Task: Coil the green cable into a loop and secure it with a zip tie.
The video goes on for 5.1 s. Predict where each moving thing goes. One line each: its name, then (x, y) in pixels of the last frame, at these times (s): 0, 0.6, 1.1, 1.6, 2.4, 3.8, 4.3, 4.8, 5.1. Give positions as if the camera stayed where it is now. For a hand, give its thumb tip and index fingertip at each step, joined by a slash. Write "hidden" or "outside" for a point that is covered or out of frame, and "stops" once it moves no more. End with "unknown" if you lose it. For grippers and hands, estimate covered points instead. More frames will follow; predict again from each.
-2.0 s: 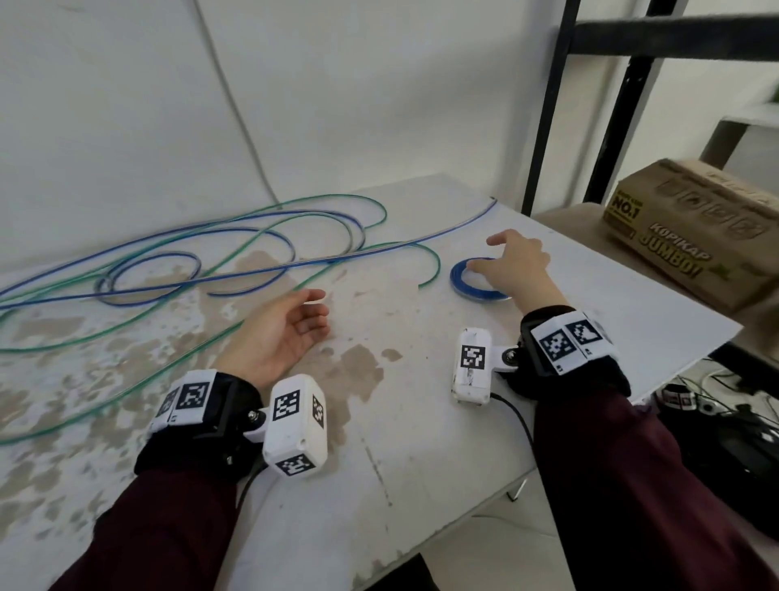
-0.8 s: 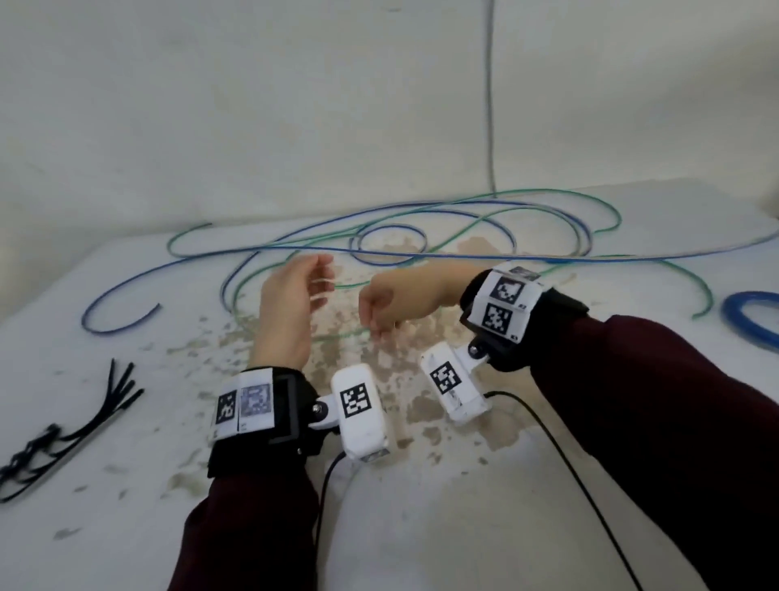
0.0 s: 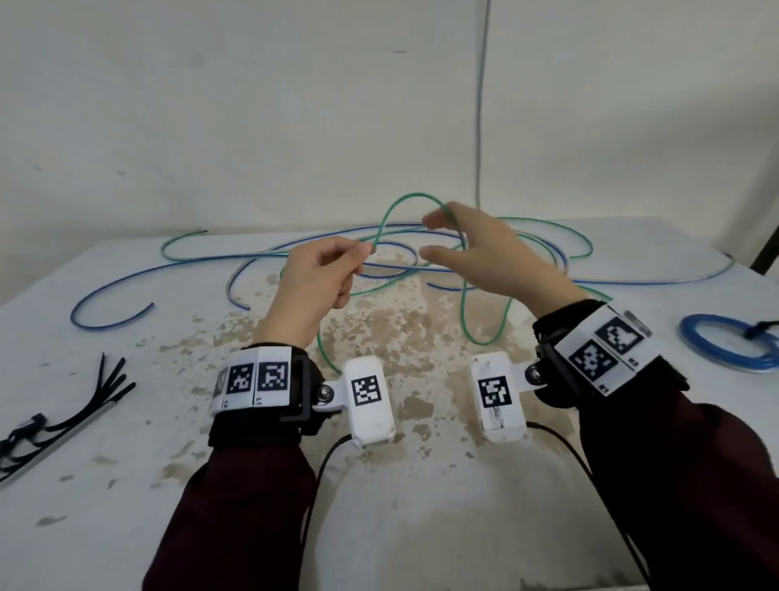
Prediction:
green cable: (463, 262) (471, 248) (429, 271) (412, 305) (391, 285) (424, 306) (422, 303) (421, 310) (405, 290)
left hand: (363, 248)/(371, 256) (371, 271)/(386, 283) (362, 259)/(379, 261) (408, 277)/(415, 286) (382, 253)/(381, 276) (402, 278)/(406, 300) (398, 275)/(397, 297) (407, 276)/(412, 307) (383, 258)/(389, 285)
right hand: (422, 250)/(425, 219) (461, 246)/(463, 273) (425, 276)/(415, 292) (421, 273)/(424, 296) (416, 267)/(392, 281) (434, 273)/(419, 297) (427, 267)/(413, 291) (419, 270)/(409, 295) (418, 271)/(400, 283)

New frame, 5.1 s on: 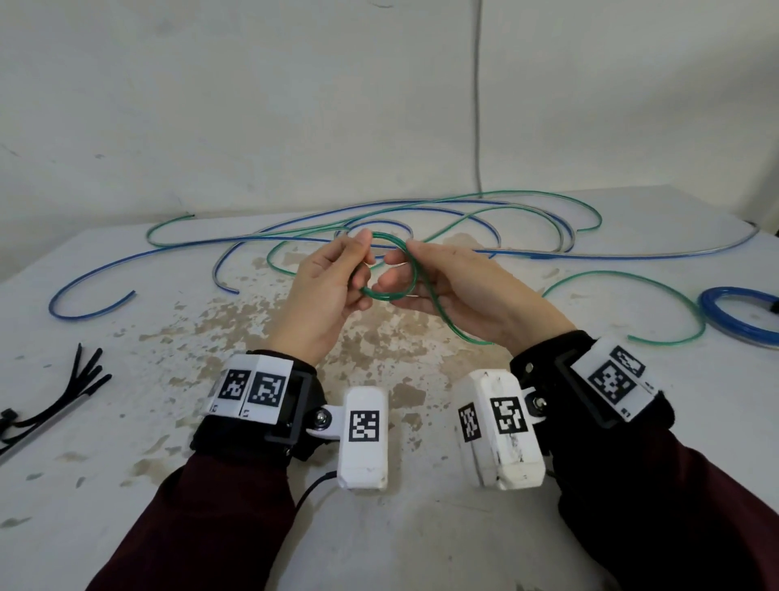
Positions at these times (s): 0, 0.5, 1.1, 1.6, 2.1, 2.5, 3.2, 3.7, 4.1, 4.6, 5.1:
green cable: (389, 267) (393, 257) (412, 275) (402, 283) (393, 268) (401, 275) (413, 282) (394, 300) (401, 293) (395, 281) (393, 273)
left hand: (366, 232)/(373, 262) (366, 233)/(382, 256) (389, 245)/(399, 280) (382, 240)/(394, 286) (368, 230)/(387, 268) (377, 240)/(389, 271) (389, 247)/(397, 286) (378, 252)/(377, 279) (386, 247)/(391, 282) (374, 240)/(382, 276) (371, 232)/(382, 268)
right hand: (405, 245)/(384, 259) (420, 231)/(395, 249) (421, 232)/(412, 261) (419, 243)/(409, 270) (416, 237)/(407, 259) (421, 231)/(400, 266) (422, 236)/(415, 268) (400, 253)/(386, 283) (406, 245)/(401, 286) (420, 240)/(401, 283) (417, 252)/(393, 266)

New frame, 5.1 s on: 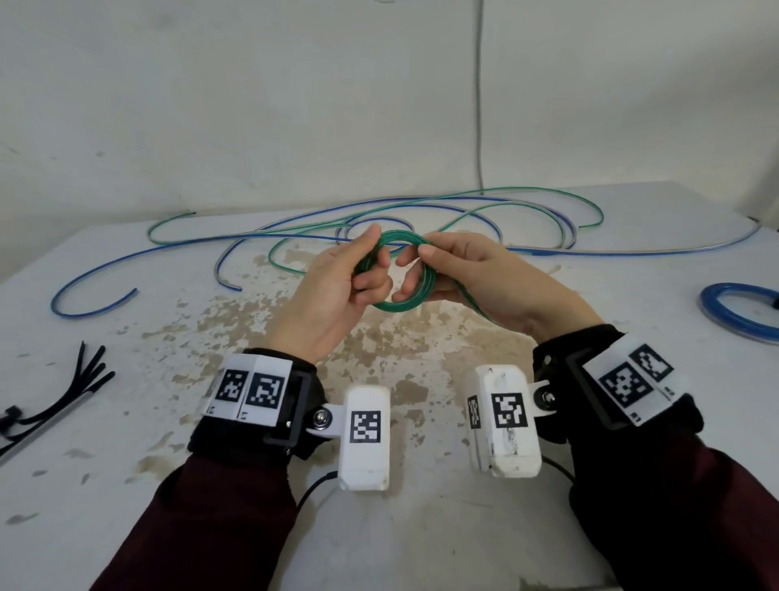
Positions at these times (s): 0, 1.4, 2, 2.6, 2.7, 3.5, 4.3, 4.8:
green cable: (396, 271) (408, 271) (395, 289) (417, 293) (415, 300) (412, 264) (409, 261) (414, 284)
left hand: (374, 229)/(385, 265) (378, 226)/(396, 269) (381, 234)/(380, 279) (401, 248)/(397, 286) (404, 251)/(398, 285) (383, 236)/(409, 253) (377, 237)/(395, 256) (392, 259)/(414, 273)
right hand: (420, 249)/(396, 263) (428, 231)/(423, 272) (414, 245)/(399, 287) (422, 241)/(422, 276) (417, 244)/(414, 280) (434, 221)/(416, 249) (430, 222)/(426, 246) (416, 242)/(415, 270)

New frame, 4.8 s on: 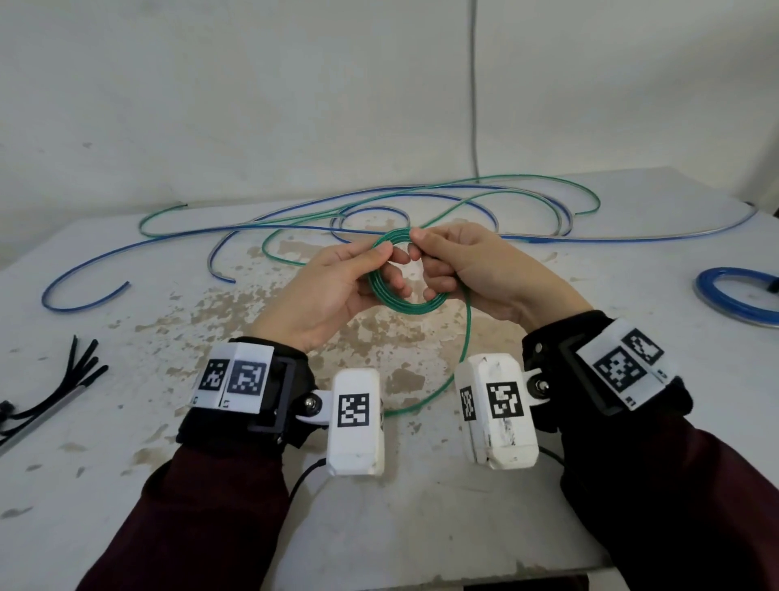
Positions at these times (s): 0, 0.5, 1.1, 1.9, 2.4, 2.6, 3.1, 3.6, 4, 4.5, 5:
green cable: (409, 272) (404, 269) (424, 280) (408, 239) (419, 283) (404, 280) (378, 269) (402, 267) (396, 297) (377, 255) (377, 275)
left hand: (387, 247)/(409, 260) (379, 228)/(391, 255) (405, 241)/(412, 280) (383, 220)/(396, 258) (396, 244)/(416, 253) (390, 237)/(401, 242) (359, 227)/(359, 231) (371, 226)/(380, 233) (400, 257)/(402, 264) (357, 216)/(354, 229) (363, 227)/(374, 234)
right hand: (411, 229)/(410, 257) (417, 222)/(399, 252) (414, 225)/(423, 257) (438, 211)/(415, 224) (411, 234)/(413, 261) (406, 235)/(399, 243) (399, 249)/(383, 260) (418, 226)/(405, 250) (404, 251)/(389, 273) (406, 230)/(389, 253) (406, 238)/(384, 252)

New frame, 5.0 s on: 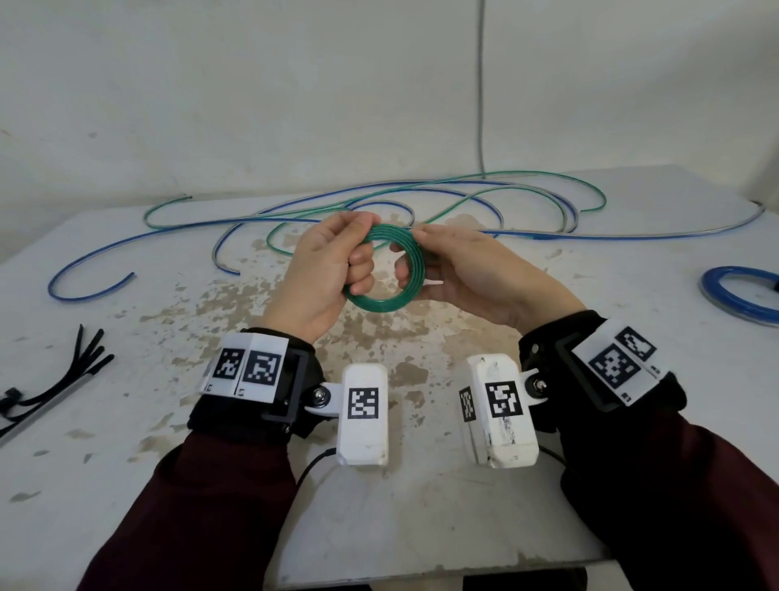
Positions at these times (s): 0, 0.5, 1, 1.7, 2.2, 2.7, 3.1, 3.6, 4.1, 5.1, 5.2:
green cable: (382, 268) (382, 261) (249, 317) (179, 349) (186, 352) (234, 307) (382, 299) (431, 297) (427, 304) (403, 288) (406, 292)
white zip tie: (45, 406) (45, 406) hidden hidden hidden hidden (322, 227) (400, 239) (388, 237) (405, 249) (417, 242)
left hand: (368, 220)/(380, 227) (354, 213)/(370, 220) (122, 330)/(100, 337) (37, 406)/(25, 406) (10, 408)/(3, 415) (75, 259)/(98, 275) (343, 246)/(346, 251) (393, 266)/(398, 226) (396, 244)/(409, 259) (395, 239)/(412, 238) (398, 239)/(416, 238)
right hand: (411, 232)/(390, 245) (408, 223)/(400, 253) (278, 266)/(270, 300) (207, 296)/(196, 330) (213, 296)/(203, 332) (260, 255)/(255, 289) (394, 247)/(401, 280) (436, 246)/(448, 280) (431, 252)/(442, 288) (399, 271)/(400, 269) (410, 252)/(417, 262)

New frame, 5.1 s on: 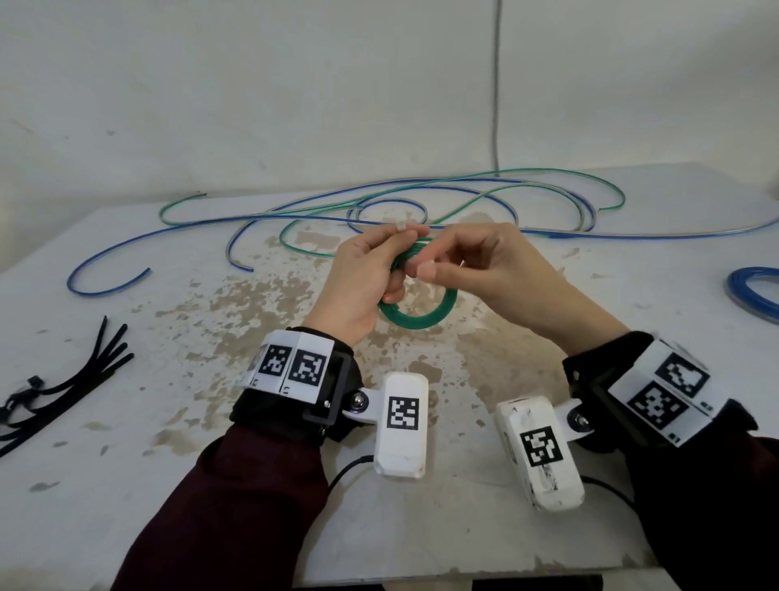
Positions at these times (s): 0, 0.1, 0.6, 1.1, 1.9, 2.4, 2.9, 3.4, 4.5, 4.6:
green cable: (417, 286) (420, 290) (407, 293) (412, 297) (415, 306) (418, 305) (431, 304) (431, 302) (438, 293) (439, 292)
white zip tie: (420, 246) (432, 239) (432, 250) (434, 250) (443, 259) (461, 258) (471, 243) (458, 245) (461, 222) (458, 226)
left hand: (409, 236)/(427, 235) (412, 237)/(431, 235) (406, 237)/(417, 219) (417, 237)/(432, 218) (431, 249)/(449, 235) (438, 247)/(464, 244) (442, 246)/(454, 270) (437, 243)/(460, 248) (439, 251)/(460, 244) (438, 251)/(456, 240)
right hand: (415, 269)/(415, 266) (425, 249)/(433, 260) (441, 231)/(434, 262) (435, 247)/(443, 282) (438, 228)/(442, 234) (460, 222)/(461, 232) (502, 198)/(501, 203) (451, 231)/(468, 243) (464, 246)/(445, 217) (460, 252)/(446, 222)

